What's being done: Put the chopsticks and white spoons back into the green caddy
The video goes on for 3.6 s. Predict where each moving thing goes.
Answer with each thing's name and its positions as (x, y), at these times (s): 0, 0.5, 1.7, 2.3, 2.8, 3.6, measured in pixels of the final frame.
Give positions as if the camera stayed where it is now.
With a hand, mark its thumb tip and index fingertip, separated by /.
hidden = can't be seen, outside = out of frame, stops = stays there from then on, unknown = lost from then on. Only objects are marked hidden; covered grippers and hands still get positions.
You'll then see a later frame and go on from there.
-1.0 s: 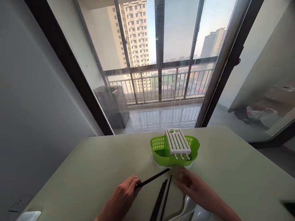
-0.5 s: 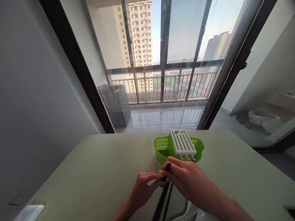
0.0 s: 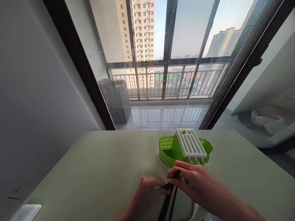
pair of black chopsticks: (173, 180) (178, 152) (172, 137) stops
pair of black chopsticks: (171, 204) (171, 204) (171, 204) (171, 204) (173, 199) (176, 200)
left hand: (169, 191)/(170, 188) (152, 169)/(151, 161) (154, 168)/(154, 170) (157, 172)/(158, 176) stops
right hand: (171, 178)/(170, 185) (187, 143)/(187, 148) (174, 120)/(175, 120) (174, 205)/(179, 212) (170, 217)/(177, 217) (172, 213)/(179, 215)

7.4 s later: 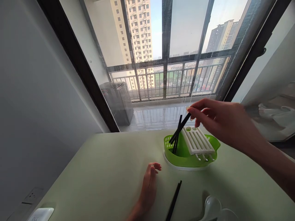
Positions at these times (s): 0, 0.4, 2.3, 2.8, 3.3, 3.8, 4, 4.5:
pair of black chopsticks: (180, 128) (174, 137) (177, 134) stops
pair of black chopsticks: (174, 201) (174, 201) (180, 184) (181, 185) (179, 183) (178, 179) (187, 145) (176, 135)
left hand: (152, 167)/(161, 169) (153, 166)/(163, 172) (175, 187)/(179, 195) (181, 198)/(182, 199) (183, 201)/(183, 200) (179, 196)/(177, 185) (163, 172)/(164, 164) (158, 166)/(164, 169)
right hand: (189, 111)/(191, 116) (175, 122)/(177, 125) unknown

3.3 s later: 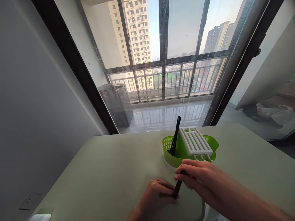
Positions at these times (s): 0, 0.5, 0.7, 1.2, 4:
pair of black chopsticks: (178, 185) (176, 181) (184, 147) (174, 137) (173, 135)
white plastic spoon: (210, 213) (210, 213) (210, 213) (210, 213) (179, 200)
left hand: (183, 203)/(183, 202) (179, 198)/(177, 187) (162, 174)/(164, 166) (157, 168)/(163, 171) (183, 220)/(181, 195)
right hand: (178, 175)/(183, 190) (180, 167)/(181, 175) (197, 137)/(198, 142) (178, 121)/(182, 126) unknown

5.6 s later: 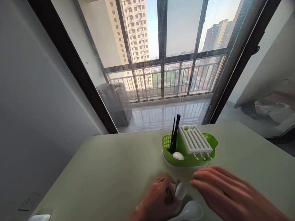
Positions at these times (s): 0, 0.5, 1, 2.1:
white plastic spoon: (190, 212) (190, 190) (190, 163) hidden

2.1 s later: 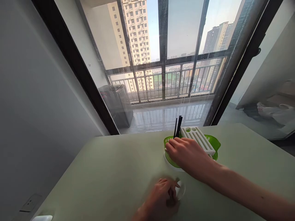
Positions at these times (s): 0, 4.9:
green plastic caddy: (195, 146) (214, 140)
pair of black chopsticks: (178, 130) (199, 123)
pair of black chopsticks: (177, 130) (198, 124)
pair of black chopsticks: (175, 131) (195, 123)
white plastic spoon: (179, 191) (186, 134)
left hand: (174, 204)/(179, 193) (206, 157)/(187, 139)

